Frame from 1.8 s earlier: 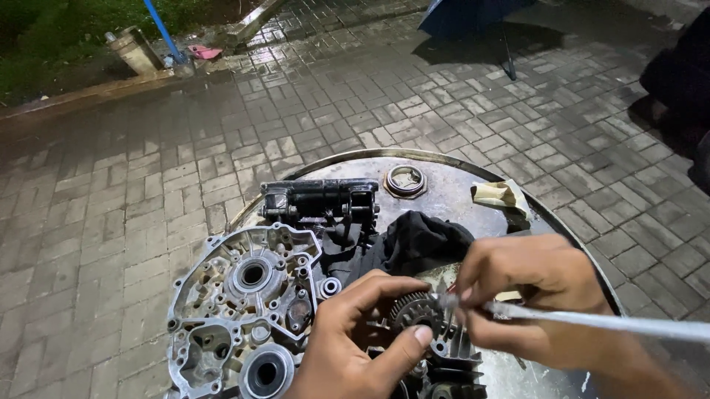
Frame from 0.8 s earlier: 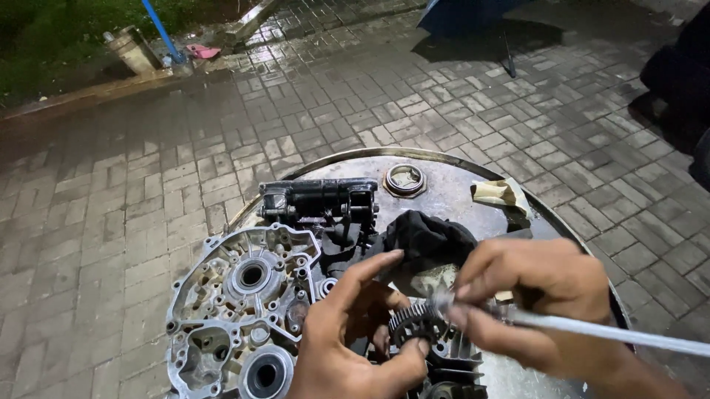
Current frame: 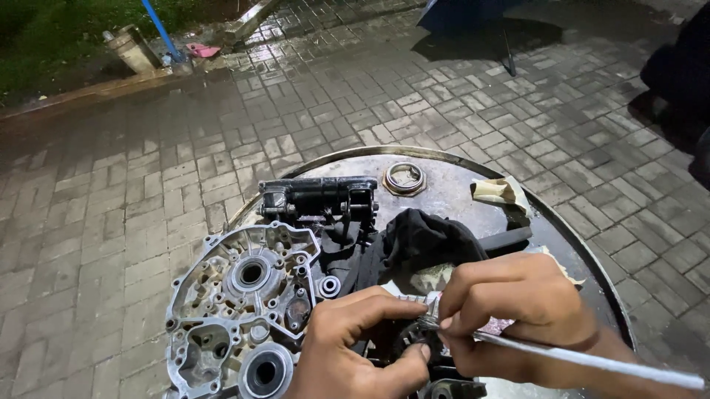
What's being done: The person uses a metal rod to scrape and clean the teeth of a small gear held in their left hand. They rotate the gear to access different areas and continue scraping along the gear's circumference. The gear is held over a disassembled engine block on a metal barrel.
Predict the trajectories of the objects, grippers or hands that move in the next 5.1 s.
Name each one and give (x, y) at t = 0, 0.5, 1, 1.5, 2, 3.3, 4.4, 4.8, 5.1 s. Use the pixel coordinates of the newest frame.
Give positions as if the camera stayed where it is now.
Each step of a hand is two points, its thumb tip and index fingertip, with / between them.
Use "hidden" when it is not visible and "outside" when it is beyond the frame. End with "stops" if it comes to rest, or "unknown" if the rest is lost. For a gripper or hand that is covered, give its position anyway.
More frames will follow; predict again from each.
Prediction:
small dark metal gear: (419, 338) (417, 337) (415, 334) (415, 335) (417, 333) (407, 322) (418, 322) stops
silver metal rod with wire bristle tip: (566, 355) (574, 354) (569, 362) (561, 357) (564, 330) (512, 369) (563, 332) (565, 335) (566, 341)
left hand: (424, 349)/(428, 313) (422, 347)/(414, 292) (422, 349)/(408, 309) (416, 347)/(422, 316) (423, 346)/(421, 311) (418, 331)/(412, 310) (426, 344)/(424, 312) (425, 328)/(435, 294) (432, 332)/(437, 297)
right hand: (433, 331)/(464, 334) (442, 330)/(472, 321) (437, 330)/(477, 334) (430, 343)/(464, 334) (451, 334)/(469, 320) (425, 332)/(468, 343) (441, 336)/(477, 321) (442, 332)/(460, 322) (436, 333)/(452, 326)

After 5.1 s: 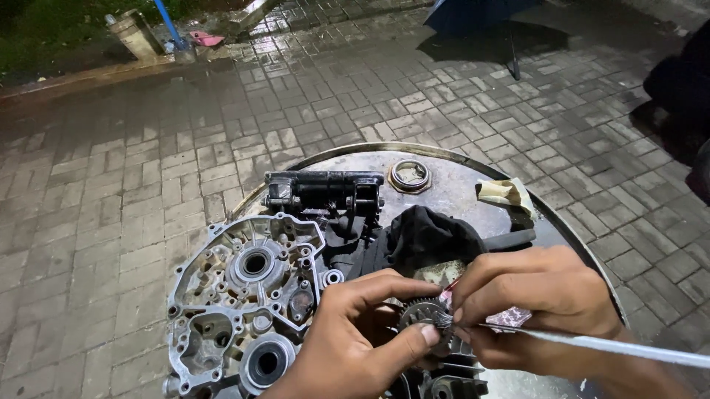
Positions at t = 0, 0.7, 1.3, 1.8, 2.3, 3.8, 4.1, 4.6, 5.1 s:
small dark metal gear: (425, 320) (425, 323) (428, 323) (426, 321) (430, 327) (424, 335) (426, 334) (420, 325) (418, 312)
silver metal rod with wire bristle tip: (577, 341) (583, 355) (589, 356) (578, 362) (584, 348) (542, 390) (545, 385) (525, 388) (559, 361)
left hand: (439, 328)/(444, 294) (437, 325)/(445, 297) (439, 326)/(446, 299) (436, 325)/(445, 298) (441, 332)/(449, 304) (438, 342)/(446, 316) (434, 344)/(446, 316) (432, 328)/(441, 305) (427, 321)/(436, 289)
right hand: (444, 329)/(461, 323) (449, 326)/(451, 328) (454, 332)/(454, 332) (448, 326)/(444, 319) (450, 337)/(464, 343) (445, 353)/(460, 360) (453, 347)/(454, 348) (450, 337)/(460, 344) (456, 309)/(470, 304)

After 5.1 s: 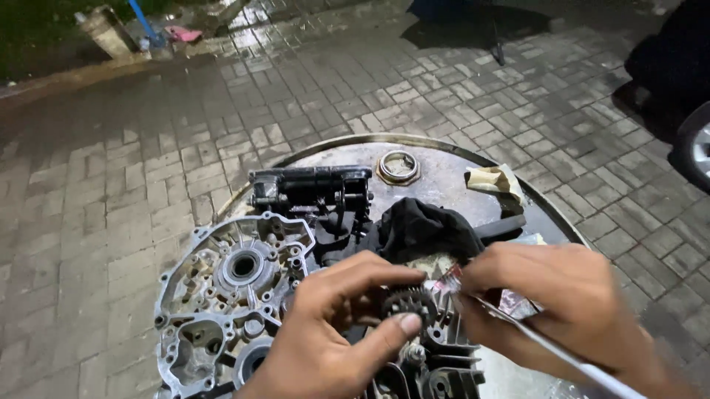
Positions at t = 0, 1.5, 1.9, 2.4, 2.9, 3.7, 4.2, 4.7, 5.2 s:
small dark metal gear: (410, 307) (423, 309) (414, 301) (411, 301) (405, 295) (417, 296) (402, 284) stops
silver metal rod with wire bristle tip: (555, 349) (562, 366) (515, 373) (545, 342) (535, 357) (534, 363) (575, 349) (563, 344) (583, 323)
left hand: (420, 316)/(428, 281) (432, 318)/(437, 287) (427, 311)/(426, 276) (422, 310)/(424, 274) (417, 306)/(409, 283) (416, 316)/(413, 292) (406, 305)/(394, 270) (412, 305)/(403, 274) (411, 304)/(403, 272)
right hand: (449, 301)/(463, 295) (455, 320)/(455, 320) (452, 302)/(460, 315) (444, 288)/(457, 273) (441, 313)/(470, 320) (437, 313)/(486, 331) (443, 330)/(461, 326) (426, 314)/(434, 305) (452, 304)/(453, 310)

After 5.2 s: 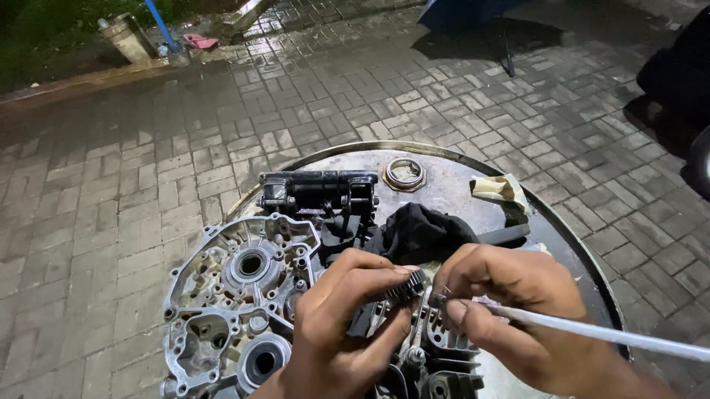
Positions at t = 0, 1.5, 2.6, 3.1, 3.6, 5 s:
small dark metal gear: (405, 287) (411, 281) (408, 280) (404, 275) (408, 280) (437, 344)
silver metal rod with wire bristle tip: (577, 327) (571, 317) (561, 331) (569, 329) (555, 320) (584, 340)
left hand: (412, 305)/(405, 274) (404, 292)/(406, 272) (397, 307)/(406, 285) (400, 297)/(401, 277) (394, 309)/(404, 282) (451, 365)/(432, 318)
right hand: (451, 306)/(452, 313) (439, 310)/(452, 315) (427, 296)/(432, 302) (438, 295)/(442, 300) (428, 292)/(434, 304) (482, 349)/(485, 337)

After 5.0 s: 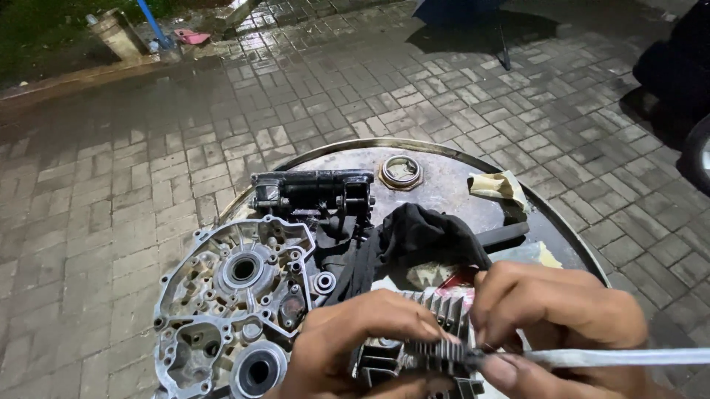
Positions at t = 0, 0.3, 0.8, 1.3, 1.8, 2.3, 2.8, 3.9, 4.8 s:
small dark metal gear: (436, 359) (443, 366) (451, 362) (458, 358) (424, 317) (409, 296) (410, 303) (414, 314) (420, 321)
silver metal rod with wire bristle tip: (593, 358) (589, 345) (602, 303) (601, 283) (594, 222) (446, 275) stops
small thin metal blade: hidden hidden hidden (520, 332) (520, 332) hidden hidden (430, 317) (443, 326)
left hand: (451, 381)/(431, 333) (425, 386)/(450, 359) (444, 372)/(461, 389) (444, 376)/(445, 357) (424, 337)/(413, 334) (417, 316)/(418, 272) (413, 327)/(412, 277) (419, 332)/(408, 297) (427, 339)/(418, 306)
right hand: (484, 365)/(487, 351) (497, 355)/(497, 345) (492, 304)/(499, 303) (493, 259)/(497, 281) (473, 226)/(510, 270) (507, 326)/(540, 314) (498, 339)/(510, 340) (428, 327)/(439, 330) (448, 335)/(455, 331)

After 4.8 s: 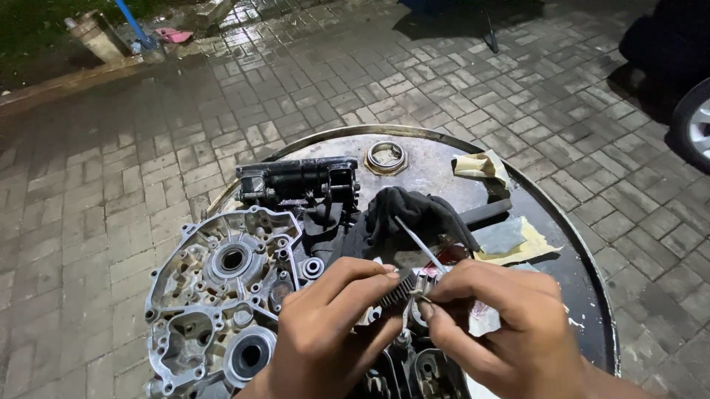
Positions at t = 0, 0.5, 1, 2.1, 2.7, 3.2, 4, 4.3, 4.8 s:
small dark metal gear: (397, 293) (407, 293) (403, 306) (408, 328) (400, 319) (392, 305) (399, 299) stops
small thin metal blade: (422, 297) (424, 304) (447, 301) hidden (426, 328) (428, 307) (419, 296) stops
left hand: (405, 308)/(394, 278) (397, 307)/(398, 288) (419, 327)/(399, 292) (422, 329)/(408, 330) (416, 319)/(397, 326) (411, 319)/(383, 302) (408, 312)/(391, 296) (412, 314)/(394, 302) (410, 315)/(395, 302)
right hand: (425, 304)/(432, 300) (419, 316)/(430, 322) (450, 306)/(465, 311) (425, 350)/(466, 356) (423, 334)/(453, 344) (433, 310)/(457, 325) (416, 305)/(442, 318) (421, 311)/(449, 321) (419, 309)/(449, 319)

